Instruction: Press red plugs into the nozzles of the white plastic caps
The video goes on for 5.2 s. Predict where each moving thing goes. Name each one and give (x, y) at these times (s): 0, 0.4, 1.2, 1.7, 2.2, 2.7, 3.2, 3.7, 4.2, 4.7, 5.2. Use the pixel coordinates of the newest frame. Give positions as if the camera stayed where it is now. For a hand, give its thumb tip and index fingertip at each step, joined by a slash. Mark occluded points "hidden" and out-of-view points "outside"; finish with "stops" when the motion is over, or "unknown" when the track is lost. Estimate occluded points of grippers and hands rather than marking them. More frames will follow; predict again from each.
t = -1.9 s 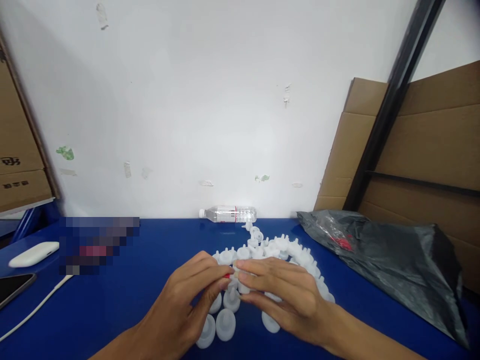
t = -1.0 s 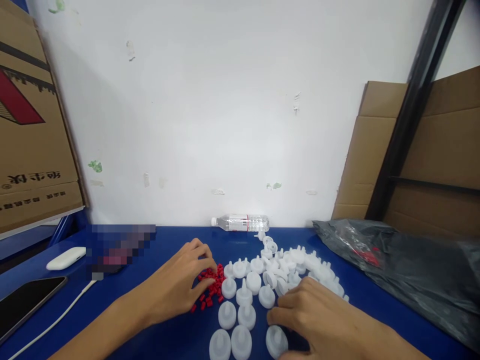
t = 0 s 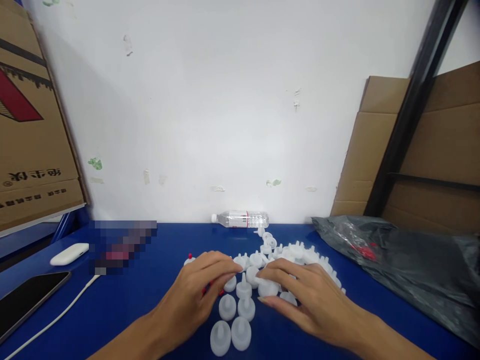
white plastic nozzle cap: (268, 287) (266, 292) (261, 293) (199, 247) (198, 251) (197, 254) (197, 258) stops
white plastic nozzle cap: hidden hidden hidden (264, 291) (266, 274) (267, 274) (265, 274) (264, 283) (263, 297) (264, 312) (239, 258)
small red plug: hidden (248, 290) (246, 289) hidden hidden hidden hidden hidden (196, 248) stops
small red plug: hidden hidden hidden hidden hidden hidden hidden hidden (246, 291) (247, 303) (228, 258)
left hand: (227, 272)/(245, 270) (244, 292)/(253, 286) (242, 292)/(250, 301) (198, 240)/(200, 245) (202, 250)/(208, 250) (210, 258)/(211, 264) (210, 253)/(212, 255) (235, 277)/(243, 275) (248, 294)/(253, 292) (244, 304)/(240, 328) (226, 257)/(232, 255)
right hand: (267, 300)/(257, 276) (266, 305)/(257, 276) (258, 316)/(253, 274) (268, 281)/(266, 283) (272, 277)/(268, 277) (271, 280)/(261, 276) (268, 285)/(255, 271) (264, 299)/(256, 275) (263, 316)/(256, 282) (263, 327)/(255, 286) (265, 289)/(259, 260)

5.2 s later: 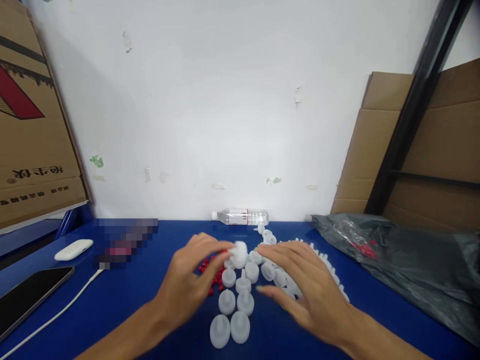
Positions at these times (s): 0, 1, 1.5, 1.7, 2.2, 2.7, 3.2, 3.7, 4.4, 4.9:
white plastic nozzle cap: (239, 254) hidden hidden hidden hidden (176, 254) stops
white plastic nozzle cap: hidden (265, 282) (267, 289) (270, 296) (275, 287) (264, 275) (257, 286) (257, 286) (258, 296) (255, 301)
small red plug: (227, 254) hidden hidden hidden (176, 246) stops
left hand: (226, 253)/(232, 251) (205, 253)/(206, 258) (207, 256)/(206, 262) (206, 252)/(208, 256) (217, 256)/(222, 256) (228, 265)/(236, 262) (242, 283)/(252, 284) (241, 285)/(250, 283) (239, 292)/(241, 310) (239, 293)/(241, 313)
right hand: (264, 284)/(258, 257) (274, 279)/(259, 280) (273, 289)/(260, 295) (266, 300)/(259, 301) (265, 304)/(263, 290) (269, 286)/(253, 276) (264, 300)/(255, 291) (265, 299)/(258, 294) (274, 303)/(268, 318) (269, 307)/(265, 324)

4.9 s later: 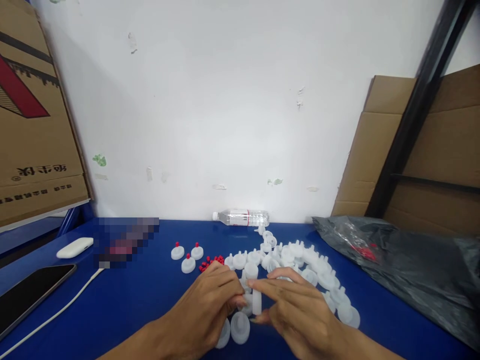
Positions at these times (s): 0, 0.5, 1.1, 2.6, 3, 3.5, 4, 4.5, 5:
white plastic nozzle cap: (256, 301) (195, 227) (189, 244) stops
white plastic nozzle cap: hidden hidden hidden (260, 279) (261, 283) (257, 286) (258, 293) (251, 295) (172, 247)
small red plug: hidden hidden hidden hidden hidden (245, 286) (245, 291) (246, 293) (214, 272)
left hand: (240, 293)/(241, 313) (193, 226)/(196, 227) (193, 232)/(198, 235) (235, 269)/(244, 271) (243, 281)/(254, 288) (242, 288)/(256, 292) (222, 297)/(247, 301) (234, 289)/(251, 286) (173, 235)/(167, 242)
right hand: (269, 307)/(265, 324) (260, 289)/(250, 273) (260, 289)/(248, 273) (263, 291)/(259, 280) (264, 295)/(263, 291) (267, 297)/(262, 297) (266, 302)/(263, 306) (260, 312)/(266, 308) (252, 325)/(235, 301)

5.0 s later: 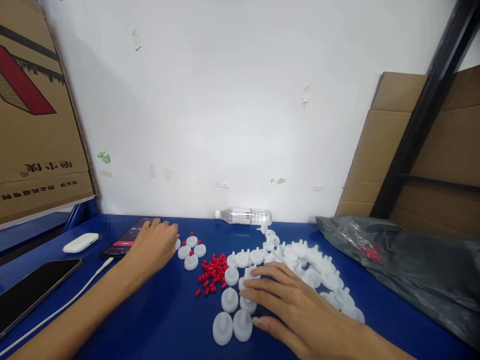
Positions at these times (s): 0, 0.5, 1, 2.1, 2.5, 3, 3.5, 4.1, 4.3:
white plastic nozzle cap: (247, 302) (253, 306) (257, 307) (265, 285) (264, 276) (263, 282) (266, 286) (265, 295) (266, 299)
small red plug: (219, 269) (195, 253) (176, 241) stops
small red plug: hidden hidden hidden hidden hidden hidden (251, 280) (249, 288) (250, 292)
left hand: (177, 232)/(171, 239) (205, 244)/(212, 249) (209, 253)/(218, 259) (220, 247)/(225, 248) (242, 273)/(254, 273) (251, 287)/(264, 288) (245, 284)/(256, 283) (241, 284)/(255, 294) (240, 288)/(253, 299)
right hand: (257, 324)/(239, 299) (261, 321)/(247, 311) (262, 312)/(255, 315) (267, 296)/(254, 268) (270, 290)/(257, 264) (268, 297)/(254, 269) (269, 298)/(259, 271) (266, 310)/(260, 285) (268, 313)/(260, 293)

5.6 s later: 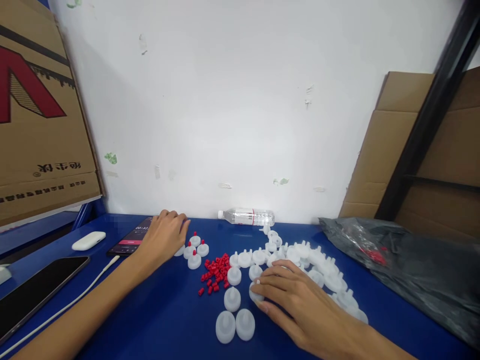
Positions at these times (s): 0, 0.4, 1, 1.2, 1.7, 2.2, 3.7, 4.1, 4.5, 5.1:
white plastic nozzle cap: (256, 292) (269, 290) (269, 291) (270, 292) (267, 281) (265, 289) (179, 275) (178, 275) stops
white plastic nozzle cap: (255, 272) (255, 272) (255, 272) (255, 272) (255, 272) (255, 272) (258, 279) (258, 281) (270, 285) (263, 288)
small red plug: hidden hidden hidden hidden hidden (249, 286) hidden hidden hidden (175, 266)
small red plug: hidden hidden hidden hidden hidden hidden hidden hidden (207, 261) (246, 286)
left hand: (189, 223)/(188, 226) (218, 256)/(220, 262) (220, 259)/(220, 266) (221, 256)/(220, 262) (239, 270)/(245, 269) (251, 289)/(256, 285) (183, 257)/(176, 265) (191, 278)/(198, 273) (202, 264)/(202, 269) (244, 287)/(250, 287)
right hand: (260, 302)/(250, 300) (264, 300)/(259, 288) (265, 299)/(256, 288) (266, 297)/(256, 288) (268, 294)/(258, 265) (267, 306)/(261, 277) (265, 293)/(248, 277) (262, 301)/(254, 288) (263, 298)/(260, 286) (268, 301)/(258, 276)

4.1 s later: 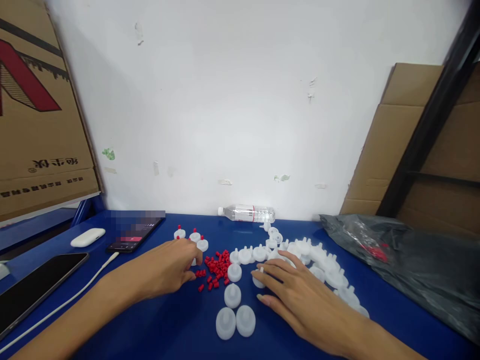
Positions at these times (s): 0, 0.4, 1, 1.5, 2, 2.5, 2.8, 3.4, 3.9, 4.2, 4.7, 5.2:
white plastic nozzle cap: (259, 278) (271, 282) (264, 286) (265, 288) (245, 266) (162, 260) (166, 264) stops
white plastic nozzle cap: hidden hidden (261, 253) (261, 253) (261, 253) (261, 253) (261, 253) (276, 275) (268, 278) (269, 284) (267, 292) (257, 288)
small red plug: hidden (206, 258) (246, 283) (249, 285) (231, 257) hidden hidden hidden (166, 254) stops
left hand: (191, 274)/(198, 270) (201, 261)/(202, 265) (245, 284)/(251, 284) (247, 284)/(249, 299) (230, 256)/(234, 264) (165, 249)/(156, 256) (184, 235)/(183, 243) (199, 267)/(200, 271) (237, 264)/(248, 267) (252, 283)/(256, 283) (245, 286)/(248, 308) (242, 288)/(243, 310)
right hand: (263, 298)/(255, 285) (264, 295)/(261, 283) (269, 299)/(259, 274) (270, 304)/(268, 289) (266, 288)/(256, 258) (262, 279)/(254, 249) (263, 277)/(256, 251) (274, 280)/(261, 273) (269, 290)/(258, 262) (273, 295)/(260, 270) (277, 293)/(258, 291) (270, 299)/(249, 290)

